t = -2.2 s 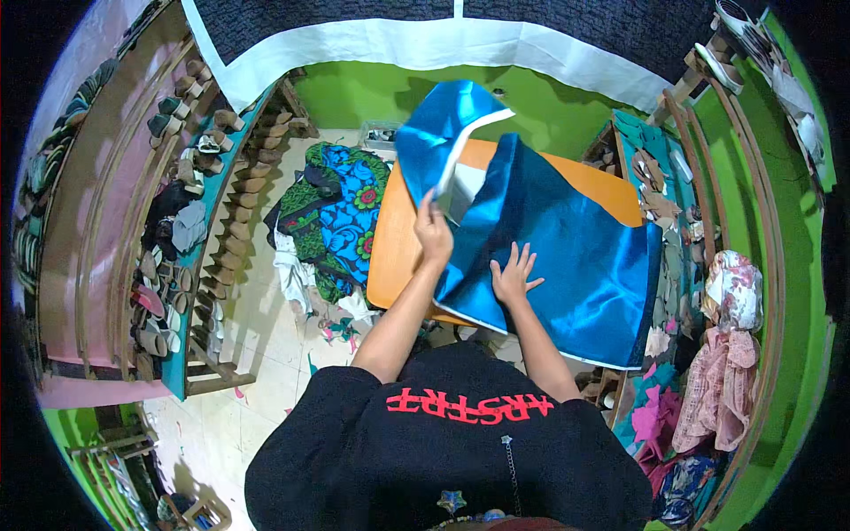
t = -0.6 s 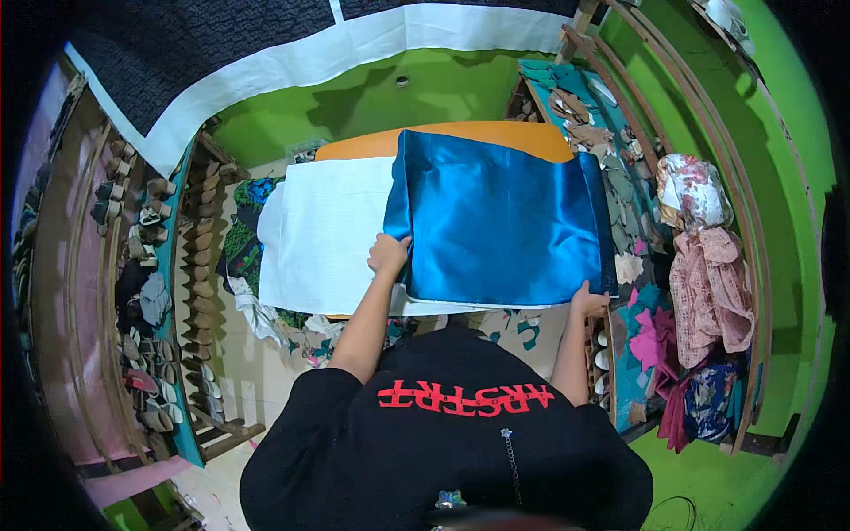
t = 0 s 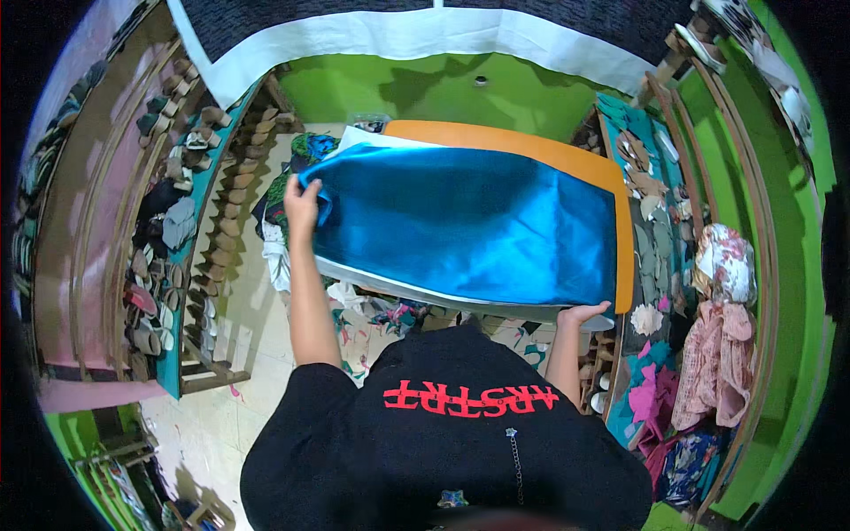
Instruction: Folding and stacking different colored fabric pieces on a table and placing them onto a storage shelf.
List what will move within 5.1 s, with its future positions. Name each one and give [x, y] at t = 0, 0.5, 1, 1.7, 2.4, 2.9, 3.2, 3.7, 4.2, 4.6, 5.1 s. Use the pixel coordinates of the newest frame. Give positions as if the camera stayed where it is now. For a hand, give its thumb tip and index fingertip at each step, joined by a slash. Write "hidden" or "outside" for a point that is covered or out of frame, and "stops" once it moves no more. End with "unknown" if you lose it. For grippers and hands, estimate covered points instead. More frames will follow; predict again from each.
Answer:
blue satin fabric with white backing: [458, 223] [453, 225] [447, 222] [503, 213] [509, 215] [498, 205] [491, 209] [483, 210] [491, 213] [480, 209] [481, 215]
left hand: [320, 184]/[313, 180] [332, 244]/[319, 250] [318, 248]/[325, 249] [367, 244]/[335, 245] [401, 200]/[381, 196] [390, 176]/[376, 170] [366, 194]/[352, 187] [352, 200]/[344, 200] [377, 212]/[372, 215] [370, 239]/[352, 227] [374, 239]/[356, 232]
right hand: [612, 305]/[600, 285] [580, 302]/[574, 298] [587, 281]/[581, 282] [656, 277]/[647, 268] [603, 275]/[627, 283] [505, 250]/[524, 232] [499, 257]/[517, 240] [493, 257]/[510, 240] [521, 236]/[534, 230] [369, 205]/[391, 182] [394, 188]/[400, 178]

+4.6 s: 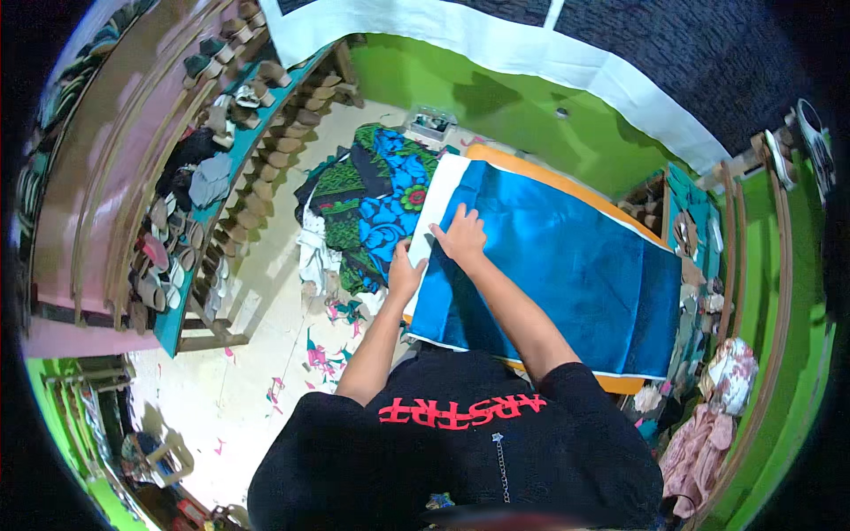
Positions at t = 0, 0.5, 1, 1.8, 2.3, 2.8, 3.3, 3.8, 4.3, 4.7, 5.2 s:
blue satin fabric with white backing: [545, 268] [543, 272] [544, 269] [535, 262] [535, 262] [539, 259] [535, 270] [533, 274] stops
left hand: [425, 262]/[408, 244] [429, 264]/[411, 250] [436, 268]/[418, 250] [421, 206]/[421, 202] [445, 189]/[444, 173] [448, 169]/[454, 164] [463, 184]/[468, 171] [429, 260]/[400, 249] [440, 283]/[425, 279] [413, 304]/[403, 298] [392, 274]/[382, 265]
right hand: [435, 230]/[464, 211] [463, 215]/[472, 207] [458, 204]/[463, 206] [428, 213]/[434, 209] [468, 164]/[481, 142] [464, 162]/[469, 158] [470, 157]/[474, 144] [490, 157]/[495, 152] [489, 163]/[492, 159] [505, 164]/[506, 162] [535, 180]/[535, 178]

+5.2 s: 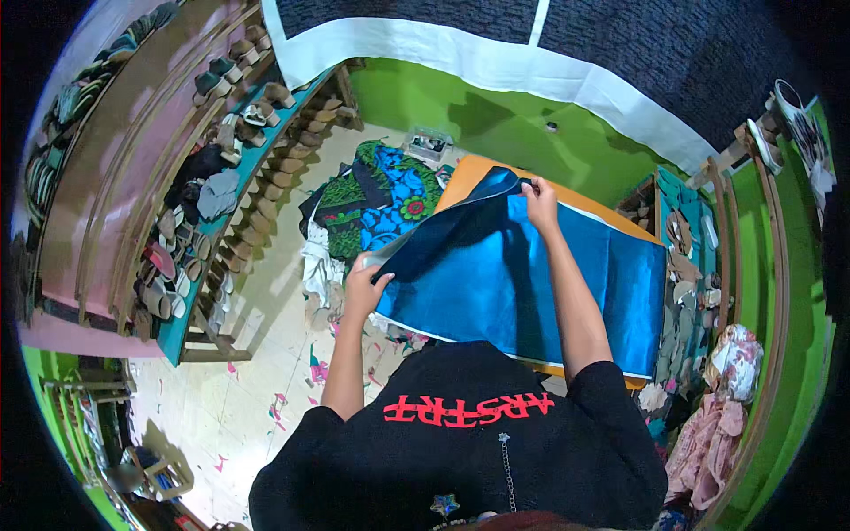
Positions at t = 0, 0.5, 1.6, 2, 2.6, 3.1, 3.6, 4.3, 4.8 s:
blue satin fabric with white backing: [525, 279] [578, 170] [575, 238] [566, 313] [552, 353] [561, 349] [558, 281] [541, 274] [542, 269]
left hand: [392, 277]/[382, 269] [496, 26]/[494, 22] [460, 237]/[475, 226] [453, 358]/[456, 357] [426, 407]/[427, 400] [441, 403]/[441, 384] [530, 190]/[529, 169] [474, 257]/[461, 246] [478, 243]/[464, 222]
right hand: [524, 186]/[525, 184] [682, 77]/[680, 64] [666, 281]/[664, 280] [636, 372]/[632, 370] [598, 422]/[595, 419] [606, 405]/[605, 415] [646, 248]/[653, 250] [605, 291]/[618, 294] [605, 280]/[619, 279]

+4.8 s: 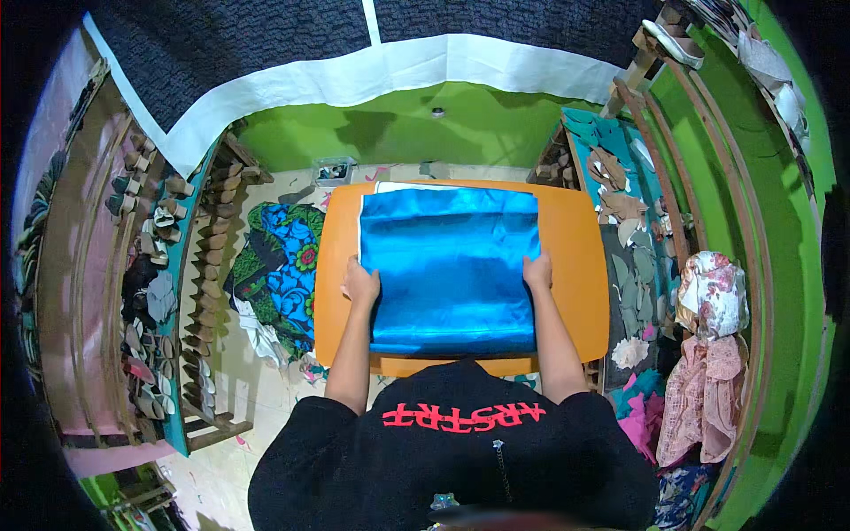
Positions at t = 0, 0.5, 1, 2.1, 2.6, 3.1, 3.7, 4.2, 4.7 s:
blue satin fabric with white backing: [449, 271] [449, 270] [450, 271] [452, 275] [456, 279] [462, 325] [457, 310] stops
left hand: [376, 269]/[356, 253] [418, 286]/[403, 262] [442, 297]/[432, 273] [407, 359]/[415, 322] [415, 357]/[418, 334] [424, 323]/[436, 311] [393, 291]/[386, 267] [457, 324]/[453, 294] [395, 336]/[371, 323]
right hand: [526, 257]/[543, 249] [489, 295]/[510, 271] [480, 311]/[492, 285] [470, 351]/[471, 316] [477, 349]/[464, 336] [496, 350]/[491, 335] [479, 285]/[482, 262] [466, 306]/[470, 275] [457, 279]/[454, 254]

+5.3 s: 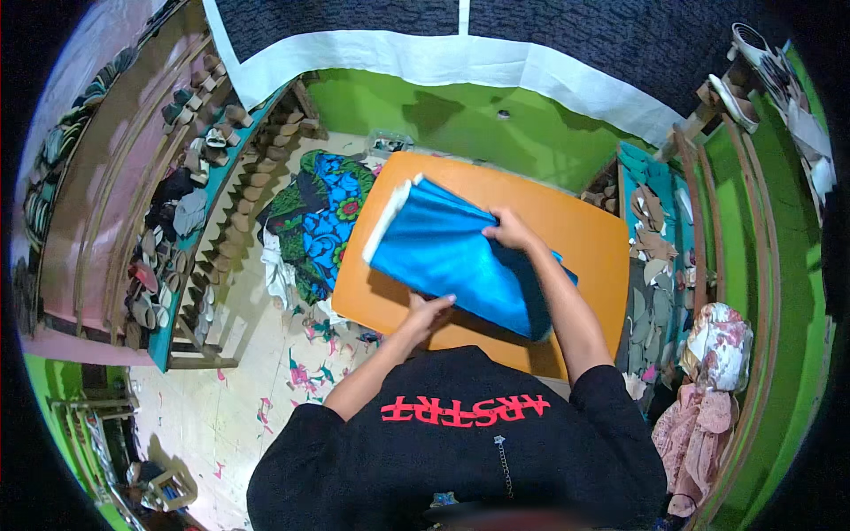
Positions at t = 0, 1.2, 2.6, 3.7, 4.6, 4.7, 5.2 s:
blue satin fabric with white backing: [465, 259] [466, 251] [529, 363] [606, 526] [703, 348] [709, 334] [726, 347]
left hand: [454, 299]/[432, 282] [427, 261]/[422, 254] [529, 334]/[533, 324] [704, 438]/[712, 430] [701, 257]/[698, 286] [715, 263]/[711, 281] [723, 315]/[724, 301]
right hand: [484, 236]/[482, 223] [490, 281]/[498, 276] [557, 395]/[565, 393] outside [722, 370]/[713, 365] [729, 359]/[718, 358] [733, 378]/[729, 372]

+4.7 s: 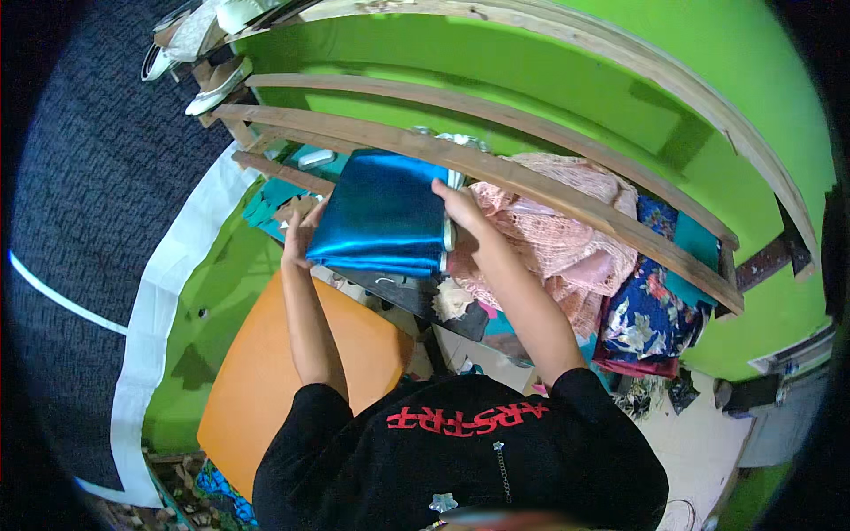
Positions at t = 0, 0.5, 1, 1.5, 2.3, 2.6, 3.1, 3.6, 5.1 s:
blue satin fabric with white backing: [385, 215] [428, 174] [438, 172] [438, 170] [428, 161] [428, 161] [428, 161] [428, 161] hidden
blue and green floral fabric: [223, 494] [223, 494] [223, 494] [223, 494] [223, 494] [223, 494] [223, 494] [223, 494] [242, 526]
left hand: [294, 208]/[332, 198] [379, 182]/[372, 172] [396, 177]/[381, 162] [395, 172]/[370, 164] [424, 359]/[411, 345] [403, 435]/[385, 426] [359, 523]/[352, 519] outside outside
right hand: [430, 182]/[431, 194] [475, 163]/[474, 161] [484, 161]/[488, 160] [477, 188]/[497, 169] [427, 366]/[421, 365] [427, 435]/[422, 427] [359, 509]/[351, 504] outside [272, 508]/[264, 504]

